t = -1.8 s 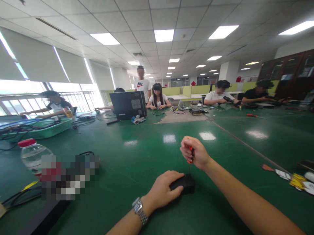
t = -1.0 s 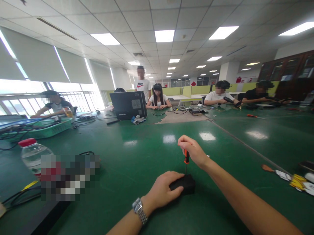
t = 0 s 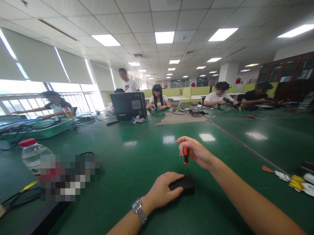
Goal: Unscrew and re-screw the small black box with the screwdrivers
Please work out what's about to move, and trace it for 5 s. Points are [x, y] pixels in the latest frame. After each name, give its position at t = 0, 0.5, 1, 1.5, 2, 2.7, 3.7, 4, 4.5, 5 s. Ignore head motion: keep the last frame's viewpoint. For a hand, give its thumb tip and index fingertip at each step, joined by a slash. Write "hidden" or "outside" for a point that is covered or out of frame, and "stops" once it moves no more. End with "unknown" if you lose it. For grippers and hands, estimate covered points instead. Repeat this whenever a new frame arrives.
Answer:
right hand: [182, 144]/[178, 143] [182, 145]/[178, 143] [181, 145]/[178, 143] [180, 145]/[177, 144] [181, 146]/[178, 145] [182, 145]/[179, 144] [182, 144]/[182, 145] [182, 143]/[180, 146] [181, 145]/[179, 143] [183, 145]/[183, 147]

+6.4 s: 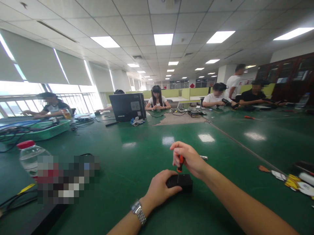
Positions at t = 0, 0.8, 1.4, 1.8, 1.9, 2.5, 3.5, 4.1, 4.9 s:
small black box: [180, 183] [180, 183] [180, 183] [180, 183] [180, 183] [180, 183] [165, 169] stops
orange and black screwdriver: [180, 166] [180, 166] [179, 167] [179, 166] [180, 166] [194, 156] [191, 160] [197, 169] [201, 169]
thin silver screwdriver: [203, 157] [203, 157] [203, 157] [203, 157] [203, 157] hidden [181, 167] [181, 173] [182, 171]
left hand: [180, 190]/[178, 176] [180, 190]/[178, 176] [180, 190]/[178, 176] [180, 190]/[178, 176] [180, 190]/[178, 175] [179, 189]/[179, 176] [165, 169]/[163, 165] [166, 171]/[163, 165] [167, 171]/[163, 165]
right hand: [173, 150]/[172, 150] [173, 152]/[172, 153] [174, 154]/[172, 149] [174, 153]/[171, 150] [174, 152]/[171, 150] [182, 141]/[181, 142] [187, 170]/[188, 169] [183, 173]/[187, 179] [181, 172]/[183, 173]

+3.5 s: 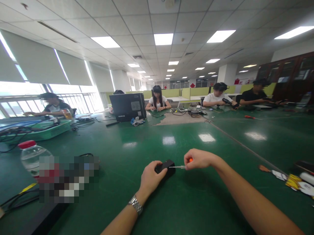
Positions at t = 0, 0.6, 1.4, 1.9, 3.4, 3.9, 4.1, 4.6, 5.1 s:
small black box: [165, 168] [165, 168] [165, 167] [166, 166] hidden [22, 217] stops
small black box: [44, 219] [44, 219] [44, 219] [44, 219] [44, 219] [99, 202] [112, 198] [133, 191] [184, 186]
orange and black screwdriver: [191, 160] [197, 169] [201, 168] [201, 167] [210, 163] [210, 163] [209, 163] [204, 155] [188, 155]
thin silver screwdriver: [182, 167] [181, 173] [181, 170] [184, 172] [192, 156] [193, 156] [193, 156] [193, 159] [193, 159]
right hand: [187, 169]/[188, 169] [184, 173]/[187, 179] [182, 171]/[183, 172] [184, 174]/[183, 172] [192, 155]/[194, 157] [192, 156]/[194, 157] [192, 156]/[194, 157] [185, 145]/[189, 147] [182, 135]/[182, 142]

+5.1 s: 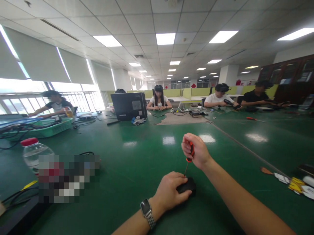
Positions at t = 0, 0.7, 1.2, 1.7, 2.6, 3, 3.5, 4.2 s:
orange and black screwdriver: [190, 155] [188, 159] [187, 160] [187, 161] [186, 164] stops
right hand: [184, 136]/[185, 142] [181, 141]/[181, 147] [179, 146]/[179, 146] [183, 148]/[178, 149] [182, 152]/[176, 150] [181, 151]/[176, 149] [182, 154]/[177, 151] [181, 153]/[178, 156]

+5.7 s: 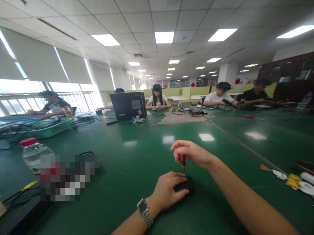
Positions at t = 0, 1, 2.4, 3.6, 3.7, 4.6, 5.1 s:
right hand: [177, 152]/[173, 151] [178, 152]/[174, 148] [178, 154]/[175, 155] [180, 154]/[178, 157] [180, 154]/[178, 157] [178, 149]/[175, 153] [176, 150]/[173, 153]

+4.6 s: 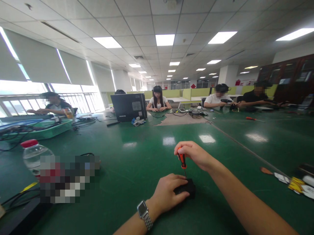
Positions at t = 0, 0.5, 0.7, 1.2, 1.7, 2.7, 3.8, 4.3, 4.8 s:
right hand: [179, 152]/[176, 155] [176, 152]/[173, 155] [176, 153]/[173, 157] [174, 158]/[171, 161] [181, 148]/[175, 154] [179, 145]/[176, 152] [175, 146]/[176, 147] [175, 148]/[175, 149] [176, 148]/[175, 147]

